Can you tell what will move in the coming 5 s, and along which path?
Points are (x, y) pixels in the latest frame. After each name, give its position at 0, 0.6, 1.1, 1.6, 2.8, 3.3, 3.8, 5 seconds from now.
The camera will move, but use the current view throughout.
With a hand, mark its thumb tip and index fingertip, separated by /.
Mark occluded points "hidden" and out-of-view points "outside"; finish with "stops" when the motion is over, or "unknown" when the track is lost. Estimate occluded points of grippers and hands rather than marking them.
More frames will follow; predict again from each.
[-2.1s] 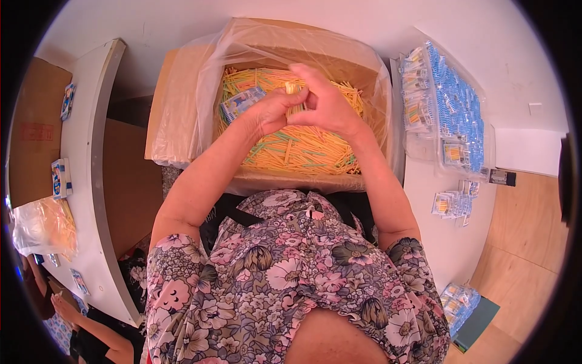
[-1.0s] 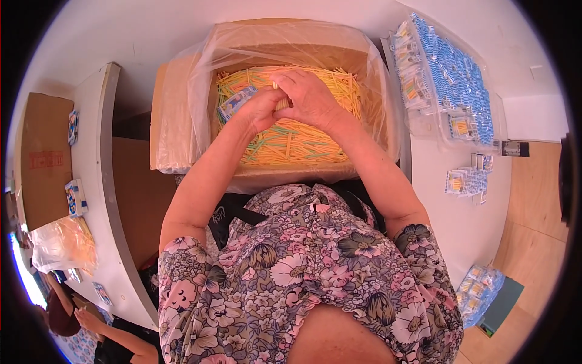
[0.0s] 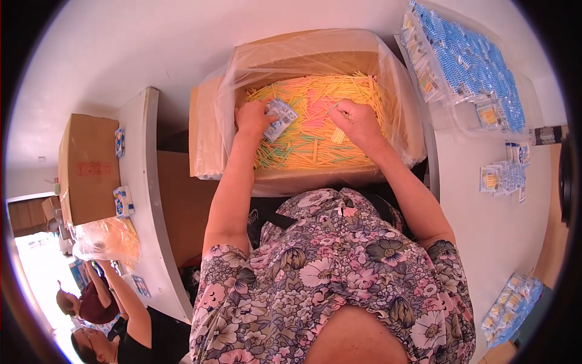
bundle of colored sticks: (340, 129) (334, 137) (341, 123) (349, 106) hidden hidden hidden hidden
blue and clear plastic packet: (280, 116) (303, 114) (315, 112) (328, 119) (497, 183) hidden hidden hidden
stack of filled blue packets: (501, 177) (501, 177) (501, 177) (501, 177) (501, 177) (496, 177) (494, 179) (483, 109)
left hand: (276, 120)/(267, 111) (295, 106)/(295, 107) (309, 109)/(310, 113) (320, 119)/(322, 116) (395, 161)/(404, 154) (474, 179)/(489, 158) (477, 185)/(494, 156) (328, 111)/(329, 91)
right hand: (332, 112)/(342, 117) (322, 122)/(330, 125) (336, 140)/(344, 139) (335, 83)/(351, 95) (498, 180)/(500, 175) (518, 179)/(522, 176) (513, 175)/(512, 178) (487, 105)/(498, 96)

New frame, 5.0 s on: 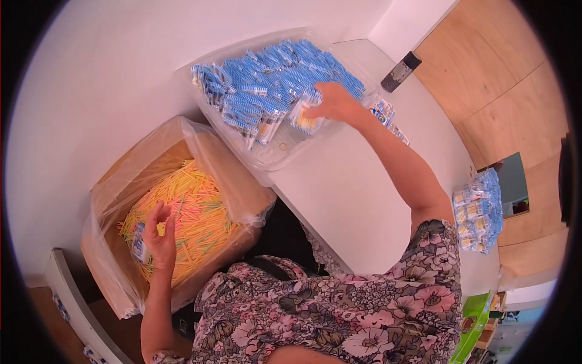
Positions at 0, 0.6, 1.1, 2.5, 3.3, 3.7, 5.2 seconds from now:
blue and clear plastic packet: hidden hidden hidden (146, 237) (153, 221) (146, 200) (195, 223)
left hand: (172, 219)/(162, 203) (166, 214)/(161, 202) (160, 214)/(157, 206) (138, 236)/(133, 233) (150, 221)/(156, 216) (145, 207)/(147, 206) (193, 228)/(192, 226)
right hand: (307, 107)/(316, 88) (312, 116)/(327, 101) (308, 104)/(324, 86) (217, 224)/(223, 221) (152, 217)/(163, 211) (175, 201)/(181, 199) (177, 210)/(179, 204)

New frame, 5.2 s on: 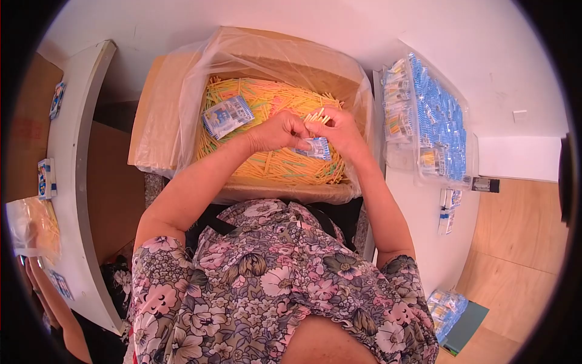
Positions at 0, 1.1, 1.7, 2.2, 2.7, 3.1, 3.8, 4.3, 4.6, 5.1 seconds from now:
blue and clear plastic packet: (314, 147) (307, 126) (311, 150) (311, 126) (316, 131) (314, 118) (300, 131) (442, 216) stops
bundle of colored sticks: (316, 118) (297, 103) (310, 147) (317, 176) (334, 128) (323, 109) hidden hidden hidden hidden
blue and clear plastic packet: hidden hidden hidden hidden hidden hidden hidden (220, 107) (230, 111) (237, 103)
left hand: (307, 149)/(306, 147) (306, 124)/(311, 124) (306, 144)/(308, 140) (300, 126)/(302, 126) (305, 132)/(310, 129) (304, 121)/(305, 124) (287, 121)/(289, 123) (222, 114)/(223, 89) (228, 115)/(226, 92) (238, 94)/(233, 88)
right hand: (310, 124)/(310, 119) (296, 131)/(307, 92) (302, 113)/(313, 119) (315, 161)/(323, 164) (333, 108)/(341, 121) (329, 100)/(335, 107) (331, 151)/(338, 133) (448, 216)/(453, 212) (449, 218)/(459, 219) (409, 202)/(414, 197)

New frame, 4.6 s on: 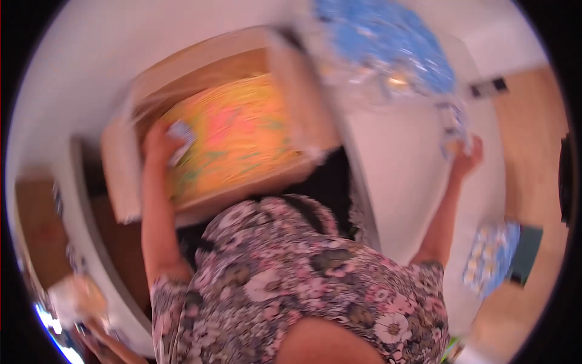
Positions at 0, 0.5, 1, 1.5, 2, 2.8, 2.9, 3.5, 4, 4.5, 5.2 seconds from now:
blue and clear plastic packet: (181, 139) (175, 133) (202, 118) (202, 101) (207, 96) (237, 135) (236, 135) (227, 123) (232, 129) (233, 128) (211, 114)
bundle of colored sticks: hidden hidden hidden hidden hidden (222, 108) (220, 106) (213, 108) (218, 114) (218, 110) (195, 103)
left hand: (180, 144)/(170, 126) (172, 125)/(166, 123) (198, 116)/(205, 114) (196, 107)/(198, 104) (197, 106)/(200, 101) (230, 143)/(232, 139) (229, 140)/(231, 136) (218, 127)/(221, 125) (222, 132)/(225, 128) (225, 131)/(227, 130) (205, 116)/(211, 112)
right hand: (460, 138)/(472, 135) (366, 149)/(366, 141) (218, 108)/(223, 109) (249, 102)/(251, 101) (277, 125)/(281, 116) (218, 118)/(220, 112) (214, 117)/(215, 105) (269, 120)/(271, 118) (253, 102)/(260, 105) (222, 107)/(221, 105) (206, 135)/(198, 98)

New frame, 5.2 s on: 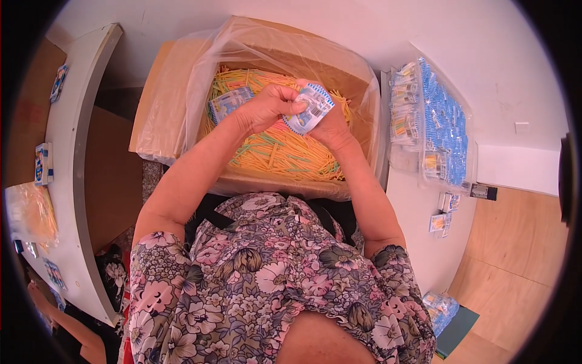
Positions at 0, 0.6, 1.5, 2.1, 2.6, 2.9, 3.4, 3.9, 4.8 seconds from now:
blue and clear plastic packet: (309, 107) (310, 136) (315, 116) (315, 122) (311, 114) (346, 170) (435, 219) (445, 221) (437, 221)
bundle of colored sticks: (298, 87) (301, 100) (320, 175) (337, 116) (311, 119) hidden hidden hidden hidden
blue and clear plastic packet: hidden hidden hidden hidden hidden hidden (228, 102) (240, 102) (275, 99)
left hand: (305, 105)/(308, 105) (304, 133)/(307, 128) (304, 117)/(306, 116) (305, 125)/(311, 122) (305, 115)/(306, 117) (275, 105)/(273, 102) (228, 101)/(231, 82) (237, 98)/(231, 87) (274, 97)/(278, 90)
right hand: (289, 121)/(299, 83) (300, 101)/(309, 106) (317, 156)/(325, 157) (336, 97)/(342, 107) (333, 105)/(337, 107) (363, 175)/(367, 165) (440, 218)/(449, 218) (449, 212)/(457, 208) (284, 97)/(293, 94)

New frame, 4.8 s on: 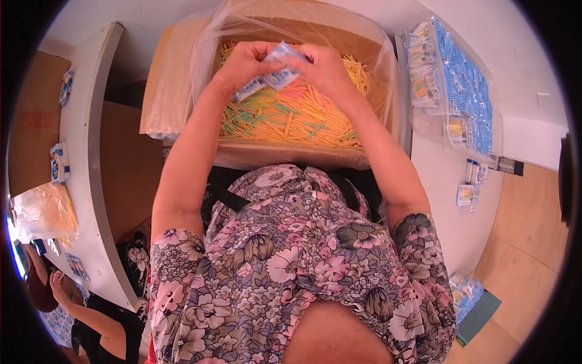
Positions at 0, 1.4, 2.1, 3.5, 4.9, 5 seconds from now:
blue and clear plastic packet: (283, 66) (308, 109) (313, 108) (314, 89) (468, 192) (465, 189)
bundle of colored sticks: hidden (344, 85) (303, 74) (335, 86) hidden hidden
left hand: (281, 64)/(285, 57) (301, 100)/(304, 101) (305, 104)/(309, 101) (301, 90)/(304, 88) (231, 84)/(242, 55) (229, 86)/(241, 56)
right hand: (291, 62)/(301, 60) (337, 92)/(343, 95) (308, 74)/(304, 61) (330, 66)/(338, 77) (471, 190)/(477, 189) (468, 188)/(474, 188)

